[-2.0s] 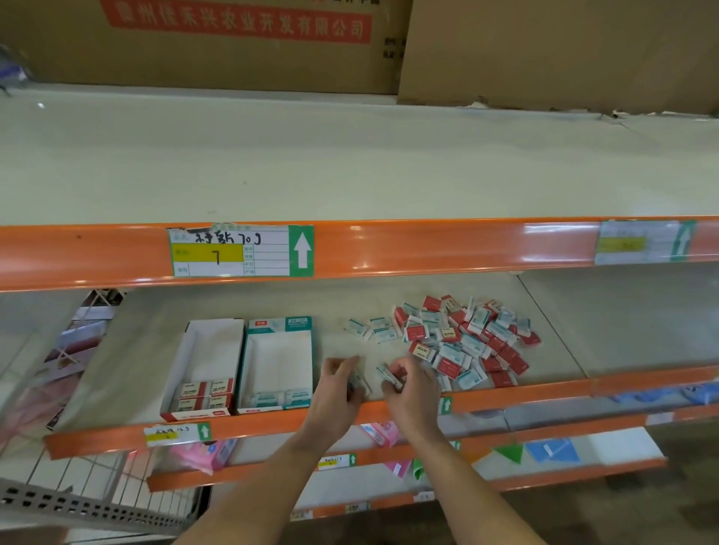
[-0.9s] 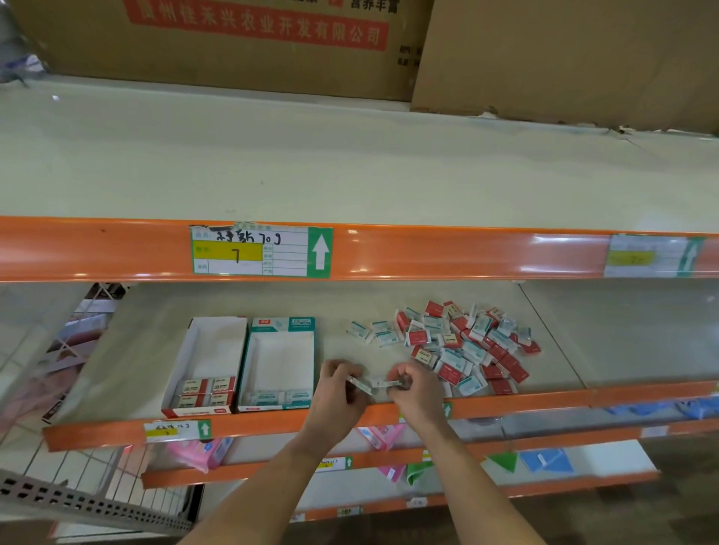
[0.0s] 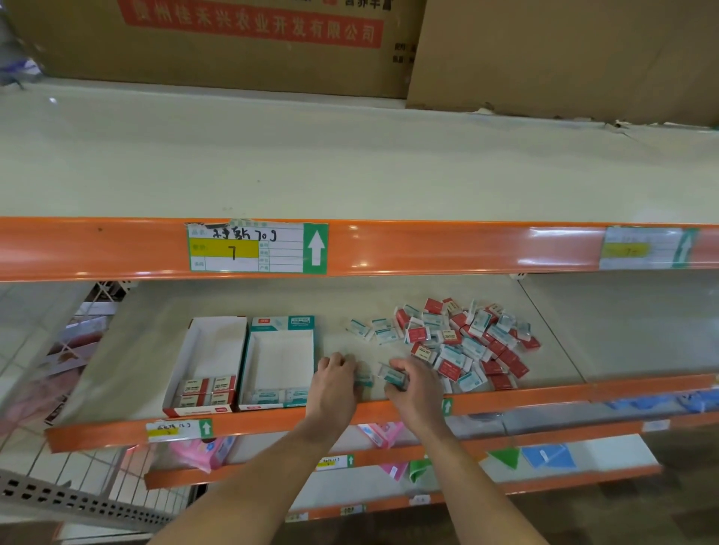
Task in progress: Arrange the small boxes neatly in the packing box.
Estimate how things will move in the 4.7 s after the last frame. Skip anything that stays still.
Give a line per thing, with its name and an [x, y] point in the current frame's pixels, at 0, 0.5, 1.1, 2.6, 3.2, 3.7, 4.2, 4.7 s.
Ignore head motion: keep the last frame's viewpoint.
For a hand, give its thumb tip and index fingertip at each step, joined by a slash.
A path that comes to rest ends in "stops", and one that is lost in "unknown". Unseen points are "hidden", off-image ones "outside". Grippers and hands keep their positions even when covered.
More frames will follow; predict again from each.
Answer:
small teal and white box: [363, 381] [359, 364] [281, 357] hidden [266, 381] stops
small teal and white box: [393, 375] [388, 364] [321, 350] [299, 373] [298, 379] stops
small teal and white box: [357, 327] [357, 327] [357, 327] [357, 327] [357, 327] [357, 327] [357, 327] [357, 343]
small teal and white box: [384, 335] [384, 335] [384, 335] [384, 335] [384, 335] [384, 335] [382, 351] [379, 369]
left hand: [356, 378]/[357, 356] [354, 362]/[363, 340] [278, 356]/[282, 341] [270, 373]/[265, 362] [265, 373]/[271, 341] [319, 380]/[330, 357] [360, 370]/[362, 323] [370, 375]/[369, 339]
right hand: [384, 385]/[388, 364] [383, 368]/[383, 349] [312, 357]/[310, 338] [285, 377]/[285, 357] [303, 363]/[299, 348] [359, 366]/[357, 347] [375, 367]/[380, 329] [371, 374]/[372, 362]

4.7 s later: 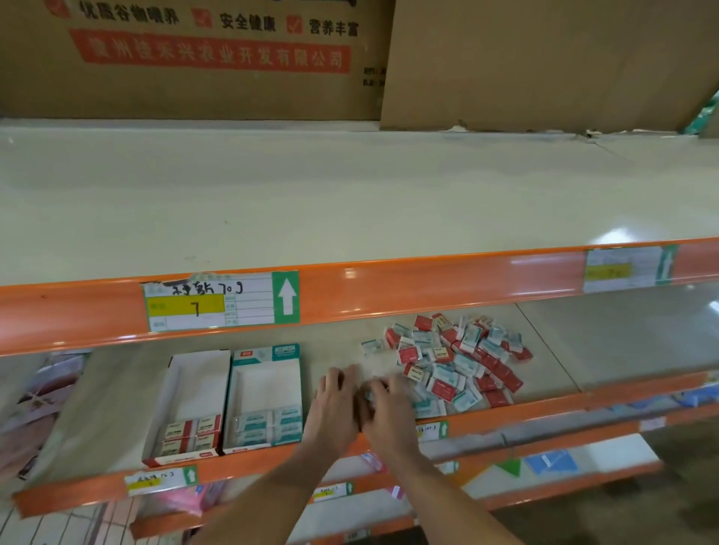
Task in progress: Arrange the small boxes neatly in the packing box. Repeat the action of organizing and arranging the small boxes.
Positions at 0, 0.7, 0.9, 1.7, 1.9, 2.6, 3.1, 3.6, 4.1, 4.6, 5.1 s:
small teal and white box: [346, 369] [346, 393] [346, 393] [345, 389] [348, 389] [352, 388] [352, 393] [351, 391] [302, 374] [258, 382] [259, 398]
small teal and white box: [371, 394] [368, 381] [368, 381] [373, 384] [373, 385] [374, 382] [376, 385] [375, 383] [340, 366] [293, 379] [284, 389]
left hand: [362, 403]/[358, 365] [350, 400]/[341, 372] [348, 402]/[340, 366] [354, 392]/[342, 375] [336, 386]/[339, 375] [347, 397]/[341, 371] [351, 403]/[342, 371] [345, 379]/[350, 359] [293, 375]/[301, 359] [255, 380]/[259, 364] [253, 397]/[256, 370]
right hand: [362, 402]/[363, 388] [373, 389]/[371, 374] [367, 395]/[372, 373] [373, 395]/[371, 373] [374, 395]/[370, 372] [378, 388]/[375, 369] [369, 389]/[374, 368] [373, 384]/[374, 370] [341, 368]/[340, 350] [285, 383]/[285, 364] [279, 391]/[274, 374]

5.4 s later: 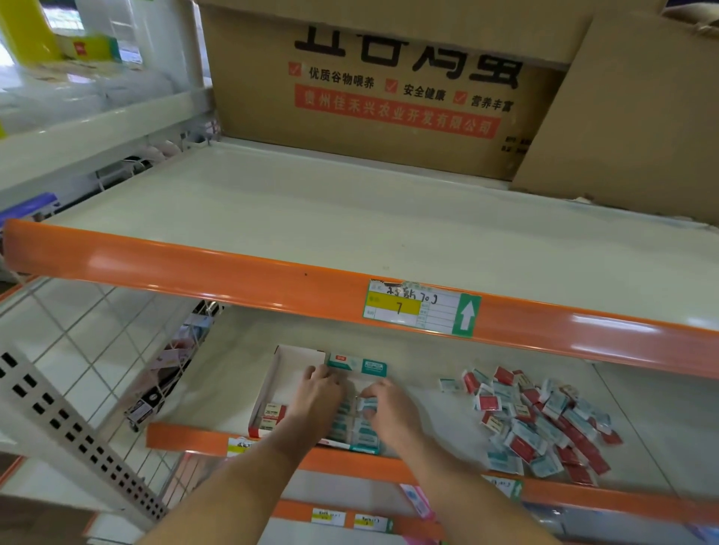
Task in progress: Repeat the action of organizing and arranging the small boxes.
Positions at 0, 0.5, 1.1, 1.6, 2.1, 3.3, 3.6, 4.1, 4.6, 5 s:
small teal and white box: [448, 385] [448, 385] [448, 385] [448, 385] [449, 387] [428, 421] [423, 424] [426, 424] [427, 425] [427, 416]
small red and white box: [494, 423] [494, 423] [494, 423] [494, 423] hidden [455, 438] [457, 434] [457, 430] [456, 432] [451, 421]
left hand: [340, 399]/[343, 385] [336, 402]/[337, 389] [373, 392]/[380, 378] [436, 425]/[437, 409] [460, 436]/[468, 388] [428, 423]/[430, 404] [426, 432]/[425, 411] [425, 431]/[428, 413] [427, 431]/[426, 407] [422, 410]/[428, 399]
right hand: [366, 405]/[362, 388] [370, 411]/[360, 396] [408, 408]/[403, 388] [455, 443]/[457, 408] [454, 431]/[465, 409] [452, 445]/[458, 417] [458, 437]/[461, 425] [454, 437]/[465, 416] [453, 438]/[457, 417] [450, 424]/[453, 410]

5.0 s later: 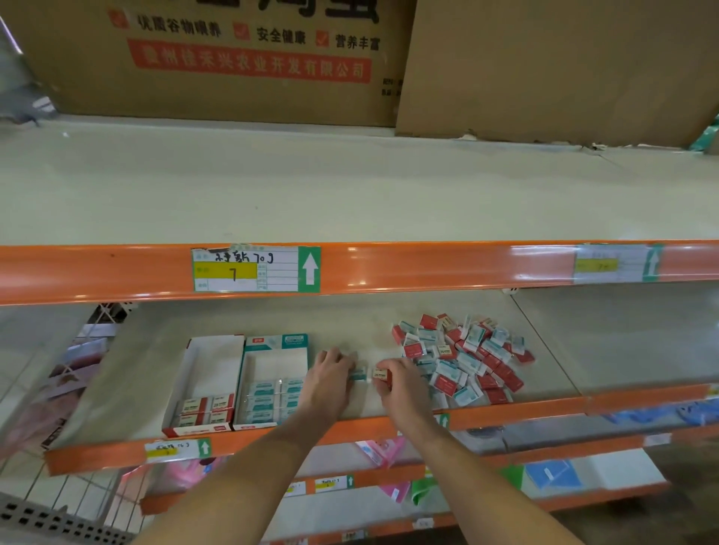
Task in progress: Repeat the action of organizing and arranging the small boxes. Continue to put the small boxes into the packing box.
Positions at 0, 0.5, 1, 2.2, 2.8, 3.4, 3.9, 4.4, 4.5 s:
small teal and white box: [358, 375] [297, 361] [281, 369] hidden hidden hidden hidden hidden hidden
small red and white box: [381, 374] [334, 360] [310, 361] [296, 357] [237, 366] [226, 386] [222, 393] stops
left hand: [348, 371]/[353, 359] [293, 358]/[295, 349] [280, 358]/[285, 357] [255, 358]/[269, 343] [185, 373]/[205, 350] [186, 377]/[195, 359] [188, 373]/[197, 361] [248, 361]/[262, 345] [264, 358]/[277, 345]
right hand: [376, 377]/[379, 364] [326, 365]/[331, 353] [301, 365]/[308, 347] [286, 361]/[291, 348] [222, 371]/[228, 351] [223, 385]/[210, 379] [217, 388]/[208, 370] [278, 361]/[273, 350] [294, 360]/[289, 349]

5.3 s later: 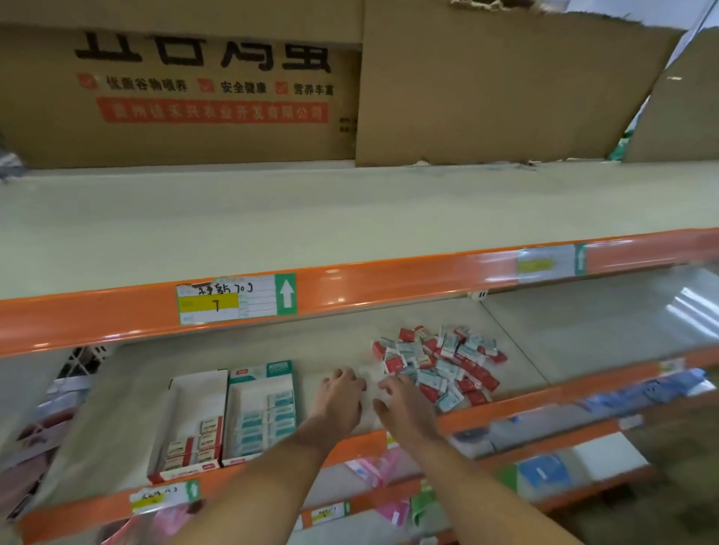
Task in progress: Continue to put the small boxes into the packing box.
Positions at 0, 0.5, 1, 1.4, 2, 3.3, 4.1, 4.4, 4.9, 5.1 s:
small red and white box: [393, 364] [393, 364] [393, 364] [393, 364] [392, 366] [357, 412] [356, 409] stops
small red and white box: hidden hidden hidden hidden [418, 374] [375, 394] [378, 389] [376, 391] stops
left hand: [353, 396]/[364, 384] [380, 410]/[385, 377] [396, 408]/[398, 374] [392, 400]/[408, 368] [387, 404]/[401, 362] [366, 426]/[362, 402] [356, 423]/[360, 395] [356, 420]/[355, 389] [355, 404]/[352, 389] [351, 401]/[353, 386]
right hand: [377, 397]/[381, 383] [402, 406]/[401, 387] [402, 399]/[415, 371] [396, 404]/[410, 384] [402, 402]/[399, 387] [375, 395]/[377, 385] [383, 396]/[376, 381] [367, 390]/[371, 379] [377, 403]/[377, 376] [376, 401]/[375, 384]

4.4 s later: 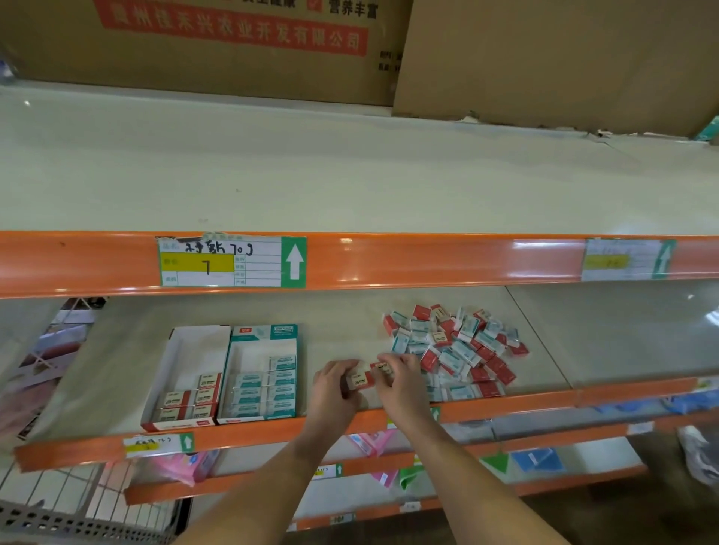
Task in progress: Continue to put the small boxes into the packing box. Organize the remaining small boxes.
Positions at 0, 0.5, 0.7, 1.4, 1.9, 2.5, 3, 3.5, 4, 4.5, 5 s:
small red and white box: [358, 380] [360, 380] [360, 378] [269, 350] [181, 361] [182, 376] [178, 385] stops
small red and white box: [382, 369] [385, 372] [384, 373] [300, 344] [225, 349] [205, 356] [209, 366] stops
left hand: [357, 395]/[360, 363] [358, 378]/[356, 362] [355, 375]/[358, 360] [267, 349]/[272, 336] [172, 366]/[181, 352] [176, 370]/[180, 355] [171, 374]/[183, 373] [172, 365]/[182, 351] [250, 352]/[260, 335] [335, 361]/[348, 347] [384, 375]/[405, 348]
right hand: [373, 366]/[378, 355] [381, 380]/[385, 353] [381, 378]/[382, 360] [292, 351]/[298, 333] [216, 353]/[224, 335] [204, 359]/[201, 338] [214, 366]/[203, 349] [212, 349]/[207, 337] [294, 352]/[287, 339] [381, 366]/[375, 347] [423, 381]/[437, 361]

